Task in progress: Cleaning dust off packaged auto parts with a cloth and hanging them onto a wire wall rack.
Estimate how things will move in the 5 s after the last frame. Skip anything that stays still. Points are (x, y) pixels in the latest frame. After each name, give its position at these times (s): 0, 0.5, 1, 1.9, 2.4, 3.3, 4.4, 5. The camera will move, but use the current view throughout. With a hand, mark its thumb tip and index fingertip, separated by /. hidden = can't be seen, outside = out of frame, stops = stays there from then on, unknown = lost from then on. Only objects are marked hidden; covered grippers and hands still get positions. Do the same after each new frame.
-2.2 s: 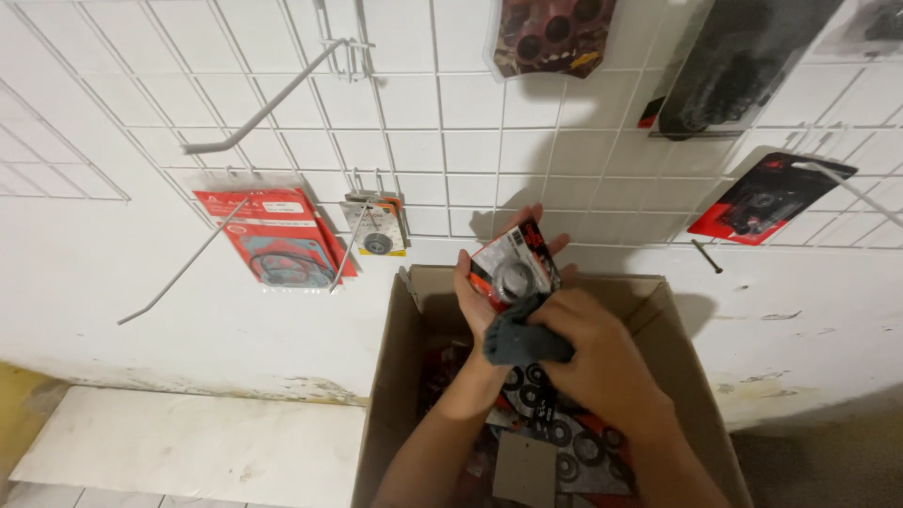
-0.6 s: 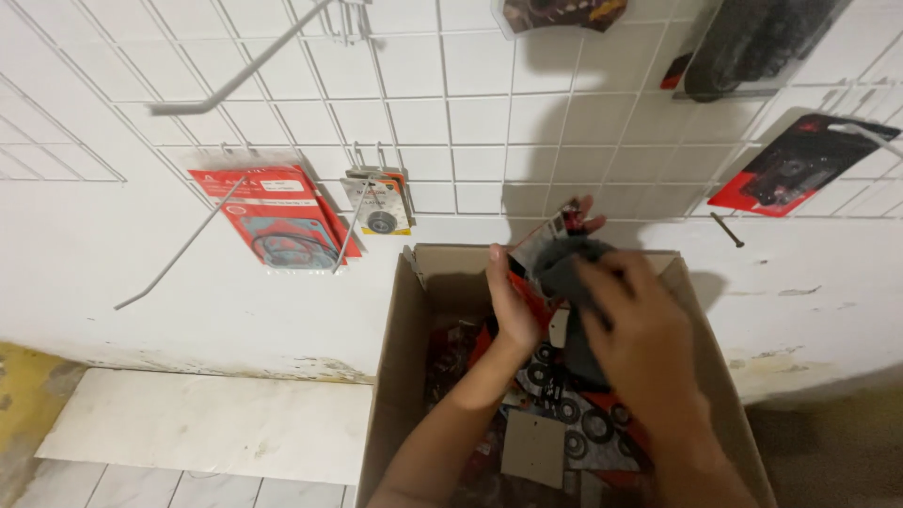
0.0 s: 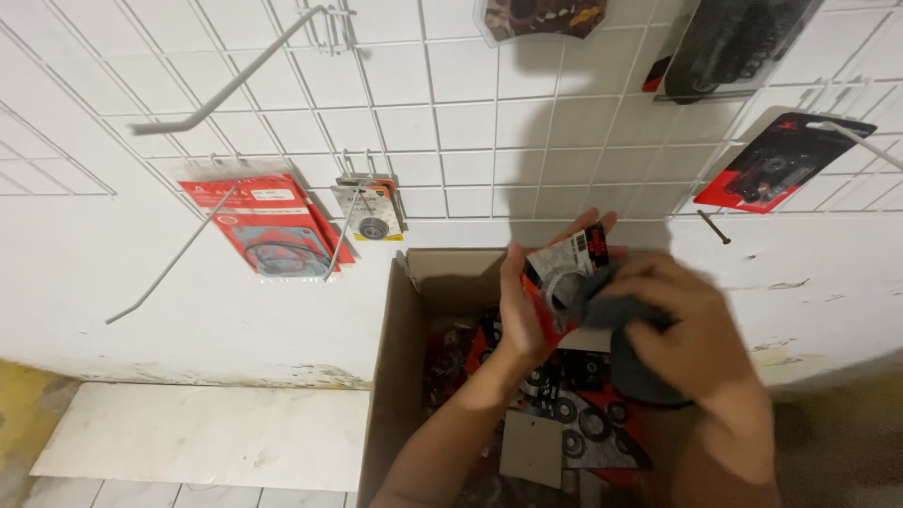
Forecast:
red and black blister pack with metal ring: (564, 278) (546, 261) (540, 270) (554, 275) (550, 277) (551, 278) (524, 255) (494, 248)
dark grey cloth: (628, 332) (581, 271) (624, 342) (551, 266) (551, 265) (579, 260) (538, 283) (559, 275)
left hand: (513, 241)/(593, 207) (508, 246)/(559, 196) (496, 230)/(562, 187) (520, 210)/(590, 203) (516, 211)/(576, 205) (513, 197)/(559, 209) (487, 217)/(543, 197) (449, 223)/(496, 170)
right hand: (633, 325)/(606, 299) (576, 312)/(559, 275) (633, 312)/(609, 285) (592, 283)/(543, 251) (589, 275)/(536, 257) (612, 263)/(563, 244) (567, 293)/(515, 286) (578, 288)/(543, 271)

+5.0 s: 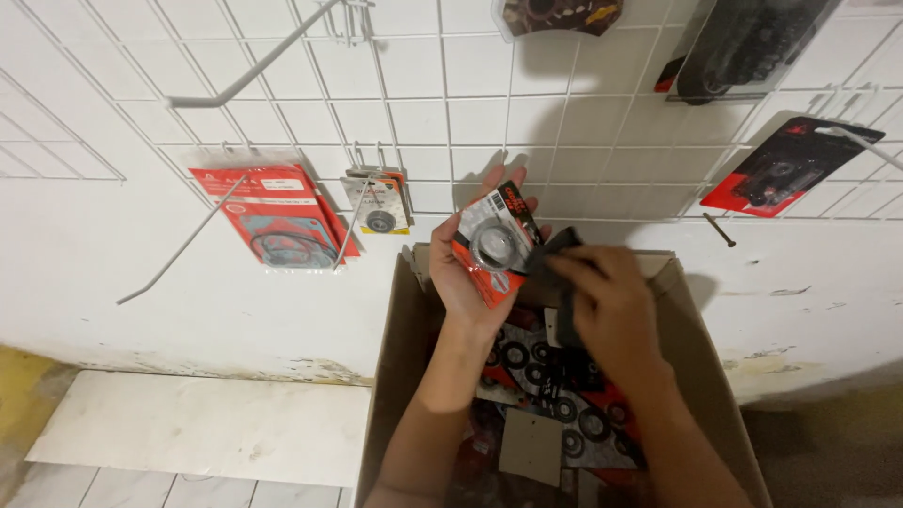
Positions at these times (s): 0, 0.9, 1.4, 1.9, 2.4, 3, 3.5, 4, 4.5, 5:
red and black blister pack with metal ring: (495, 243) (573, 279) (573, 279) (562, 296) (550, 289) (554, 289) (549, 285) (553, 287) stops
dark grey cloth: (559, 271) (615, 276) (601, 283) (580, 283) (590, 272) (560, 271) (591, 274) (587, 278) (562, 281) (580, 279)
left hand: (452, 216)/(500, 166) (561, 246)/(573, 258) (542, 280)/(563, 262) (550, 259)/(577, 265) (521, 233)/(562, 233) (533, 229)/(564, 230) (525, 233)/(556, 241) (531, 225)/(589, 226) (544, 219)/(585, 236) (537, 235)/(576, 250)
right hand: (577, 285)/(543, 267) (620, 252)/(621, 213) (608, 265)/(595, 237) (604, 280)/(564, 254) (613, 264)/(564, 258) (591, 285)/(543, 272) (615, 281)/(571, 263) (616, 279)/(572, 260) (593, 291)/(541, 276) (611, 286)/(567, 265)

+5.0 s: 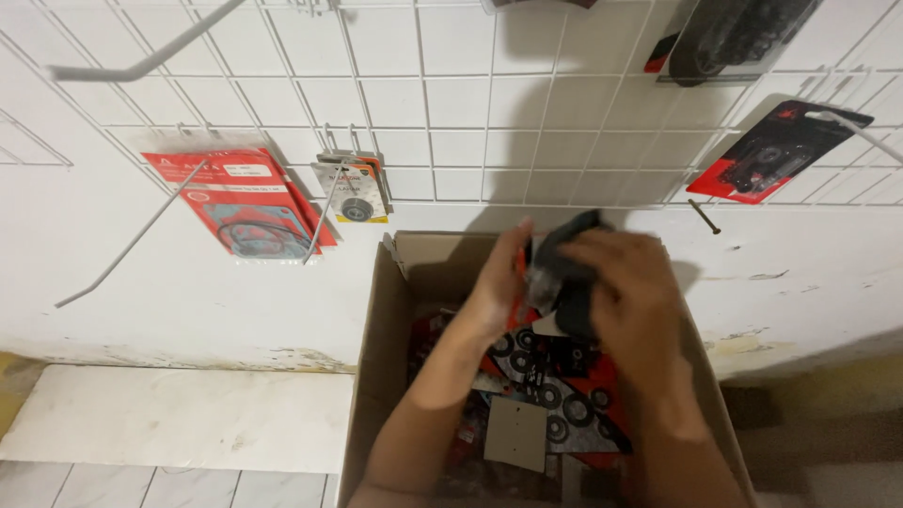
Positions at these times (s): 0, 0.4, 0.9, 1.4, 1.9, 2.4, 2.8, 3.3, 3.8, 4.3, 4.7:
red and black blister pack with metal ring: (540, 278) (539, 272) (545, 269) (539, 281) (546, 279) (471, 243) (505, 253) (514, 250) (526, 243) (526, 250) (550, 249)
dark grey cloth: (570, 264) (579, 264) (579, 262) (553, 260) (575, 250) (538, 266) (557, 269) (557, 277) (551, 308) (553, 320) (560, 280)
left hand: (525, 219)/(565, 233) (524, 209)/(565, 235) (533, 191)/(579, 207) (532, 210)/(566, 222) (525, 222)/(568, 239) (422, 207)/(481, 163) (457, 213)/(522, 175) (476, 214)/(540, 179) (495, 221)/(556, 182) (495, 225)/(554, 187) (519, 238)/(541, 219)
right hand: (602, 270)/(557, 250) (607, 268)/(564, 244) (602, 259)/(563, 239) (584, 273)/(536, 253) (588, 275)/(563, 248) (551, 300)/(518, 276) (583, 296)/(549, 264) (583, 287)/(567, 247) (560, 291)/(549, 252) (559, 300)/(542, 267) (579, 263)/(568, 228)

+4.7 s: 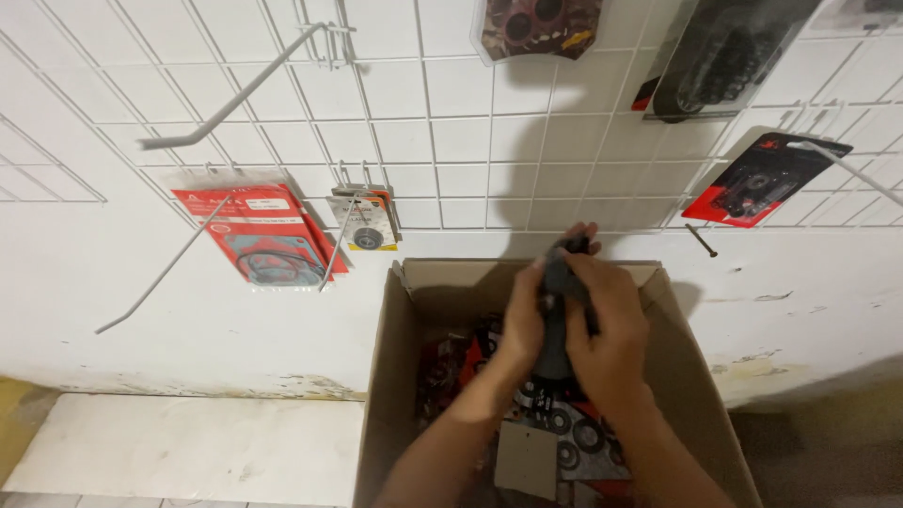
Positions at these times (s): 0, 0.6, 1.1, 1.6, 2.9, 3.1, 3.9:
red and black blister pack with metal ring: (553, 275) (543, 286) (545, 262) (560, 259) (561, 292) (581, 275) (580, 284)
dark grey cloth: (560, 303) (573, 293) (585, 312) (576, 310) (581, 296) (534, 313) (537, 328)
left hand: (523, 265)/(544, 247) (519, 250)/(551, 212) (503, 240)/(502, 204) (552, 259)/(565, 228) (558, 277)/(576, 285) (554, 292)/(565, 291) (569, 278)/(598, 268)
right hand: (578, 287)/(566, 255) (599, 283)/(570, 262) (585, 290)/(591, 259) (589, 315)/(598, 255) (573, 291)/(583, 271) (530, 318)/(530, 293) (542, 331)/(545, 319)

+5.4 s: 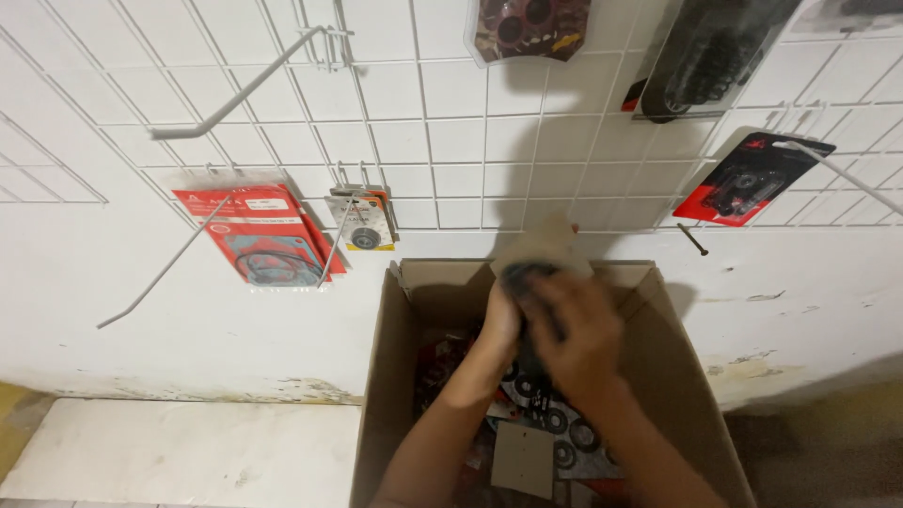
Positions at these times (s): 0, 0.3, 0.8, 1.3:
red and black blister pack with metal ring: (540, 257) (556, 290) (565, 276) (577, 276)
dark grey cloth: (531, 296) (587, 283) (556, 297) (542, 305)
left hand: (475, 302)/(494, 291) (516, 280)/(538, 266) (533, 272)/(556, 258) (562, 277)/(581, 275)
right hand: (536, 296)/(537, 278) (577, 272)/(580, 251) (557, 291)/(559, 271) (533, 311)/(534, 287)

